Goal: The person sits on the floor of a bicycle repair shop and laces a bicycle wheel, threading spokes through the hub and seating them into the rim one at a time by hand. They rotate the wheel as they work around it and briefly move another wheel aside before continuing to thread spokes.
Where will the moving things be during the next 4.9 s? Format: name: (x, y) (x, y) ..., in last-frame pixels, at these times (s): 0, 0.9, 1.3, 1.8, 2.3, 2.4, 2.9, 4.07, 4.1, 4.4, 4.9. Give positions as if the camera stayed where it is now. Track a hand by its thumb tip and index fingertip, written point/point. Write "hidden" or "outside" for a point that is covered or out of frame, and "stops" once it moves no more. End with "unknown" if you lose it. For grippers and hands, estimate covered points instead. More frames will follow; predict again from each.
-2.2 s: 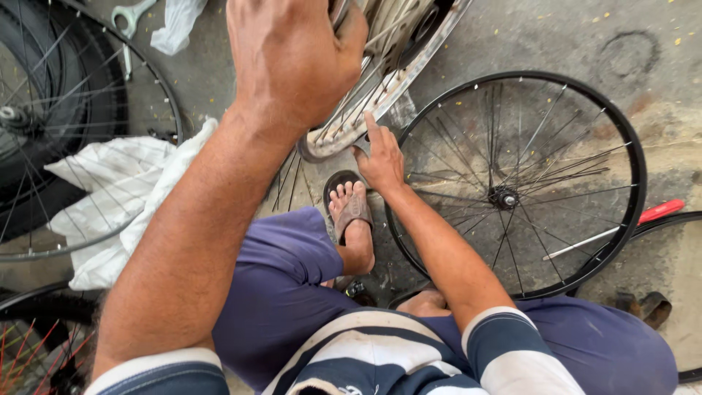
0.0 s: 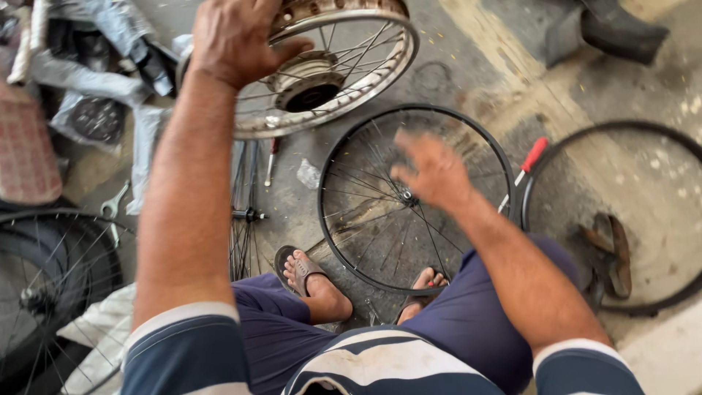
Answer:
chrome motorcycle wheel with drum hub: hidden (308, 56) (377, 45) (449, 40) (438, 69) (431, 76) (419, 91) (407, 91) (407, 91) (401, 89) (404, 77)
right hand: (393, 174)/(401, 137) (343, 87)/(382, 66) (408, 71)/(437, 73) (458, 79)/(467, 94) (449, 126)/(467, 131) (449, 129)/(462, 133) (451, 133)/(463, 134) (441, 143)/(457, 141) (440, 143)/(456, 143) (440, 132)/(440, 137) (462, 100)/(467, 109)

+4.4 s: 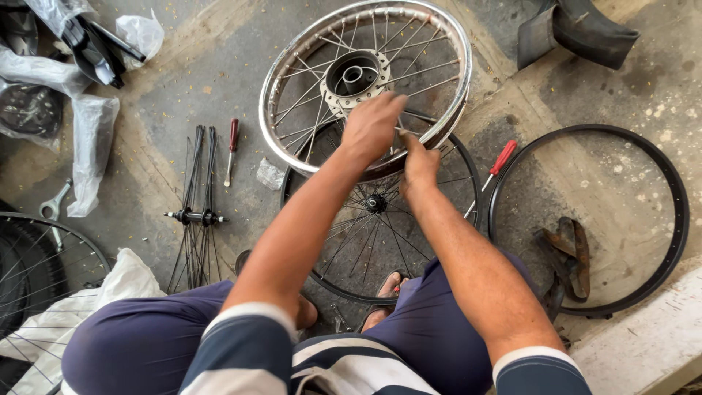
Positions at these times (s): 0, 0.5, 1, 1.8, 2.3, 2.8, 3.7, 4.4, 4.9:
chrome motorcycle wheel with drum hub: (365, 86) (369, 72) (372, 46) (370, 26) hidden hidden hidden hidden hidden
partly laced black bicycle wheel: (378, 204) (378, 204) (378, 204) (378, 204) (378, 204) (378, 204) (375, 206) (380, 202) (350, 180)
left hand: (398, 120)/(400, 102) (236, 264)/(227, 221) (247, 267)/(239, 220) (255, 275)/(255, 226) (288, 299)/(299, 245) (282, 326)/(296, 275) (325, 256)/(317, 247) (351, 251)/(336, 243) (331, 232)/(320, 236)
right hand: (405, 134)/(406, 137) (428, 100)/(434, 109) (430, 76)/(431, 83) (401, 50)/(407, 59) (407, 100)/(412, 93) unknown

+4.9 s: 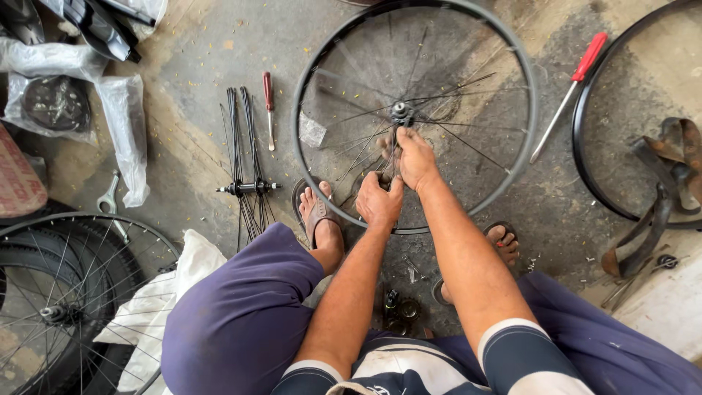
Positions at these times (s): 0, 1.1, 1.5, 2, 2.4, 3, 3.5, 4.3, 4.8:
partly laced black bicycle wheel: (410, 114) (388, 121) (382, 123) (387, 115) (389, 122) (388, 122) (395, 124) (391, 121) (391, 120)
left hand: (398, 177)/(385, 184) (421, 192)/(415, 190) (410, 196)/(410, 186) (411, 202)/(407, 203) (435, 202)/(431, 201) (472, 189)/(469, 190) (481, 185)/(474, 189) (478, 187)/(474, 193) (476, 187)/(472, 186)
right hand: (400, 129)/(394, 131) (443, 204)/(451, 194) (605, 211)/(623, 216) (561, 295)/(567, 293) (582, 259)/(590, 252) (603, 251)/(608, 242) (534, 201)/(533, 191) (478, 194)/(480, 189) (473, 192)/(476, 186)

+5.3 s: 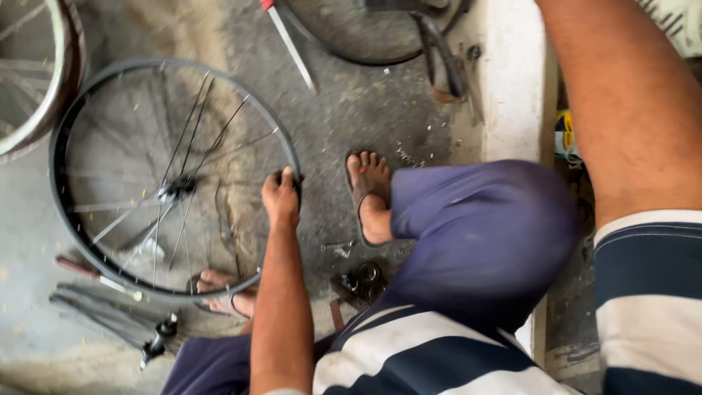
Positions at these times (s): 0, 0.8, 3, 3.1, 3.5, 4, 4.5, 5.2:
left hand: (288, 165)/(294, 170) (289, 175)/(296, 186) (286, 158)/(286, 165) (288, 158)/(287, 162) (294, 158)/(290, 169) (278, 203)/(247, 204) (269, 222)/(262, 221) (281, 204)/(272, 203)
right hand: (463, 40)/(466, 17) (466, 77)/(476, 71) unknown

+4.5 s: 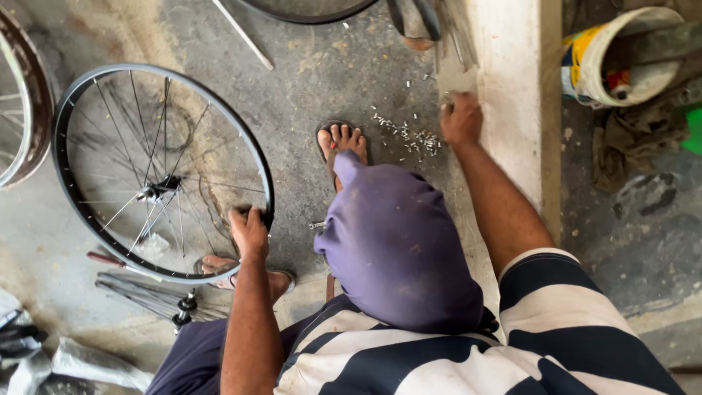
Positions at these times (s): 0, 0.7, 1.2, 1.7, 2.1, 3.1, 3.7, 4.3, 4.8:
partly laced black bicycle wheel: (162, 181) (163, 181) (165, 179) (176, 164) (188, 168) (178, 170) (178, 158) stops
left hand: (256, 205)/(251, 204) (263, 187)/(256, 187) (268, 170)/(258, 171) (271, 150)/(261, 154) (282, 144)/(274, 147) (273, 144)/(269, 147) (266, 133)/(263, 131) (271, 135)/(260, 117) (272, 139)/(263, 124)
right hand: (442, 103)/(445, 95) (423, 135)/(422, 127) (442, 34)/(439, 26) (276, 152)/(270, 143) (290, 154)/(288, 142) (276, 154)/(272, 144) (277, 145)/(278, 129) (277, 138)/(275, 125) (280, 136)/(278, 122)

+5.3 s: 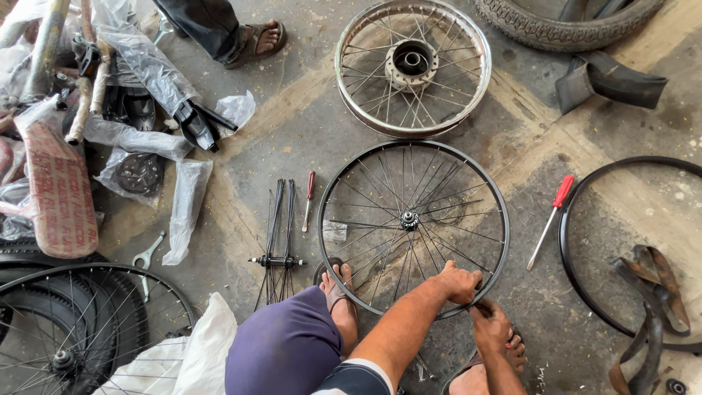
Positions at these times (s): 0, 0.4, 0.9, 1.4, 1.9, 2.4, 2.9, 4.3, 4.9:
partly laced black bicycle wheel: (411, 225) (411, 225) (411, 226) (411, 226) (409, 228) (406, 229) (403, 230) (461, 303) (465, 305)
left hand: (473, 297)/(477, 286) (473, 297)/(476, 286) (473, 303)/(478, 289) (474, 306)/(478, 293) (470, 310)/(475, 298) (482, 290)/(486, 282) (476, 294)/(474, 292) (491, 249)/(477, 228) (517, 269)/(513, 247)
right hand: (471, 302)/(477, 294) (469, 302)/(474, 292) (468, 310)/(474, 302) (469, 313)/(475, 302) (468, 318)/(472, 308) (464, 320)/(469, 308) (455, 319)/(470, 314) (509, 279)/(509, 274) (522, 327)/(528, 320)

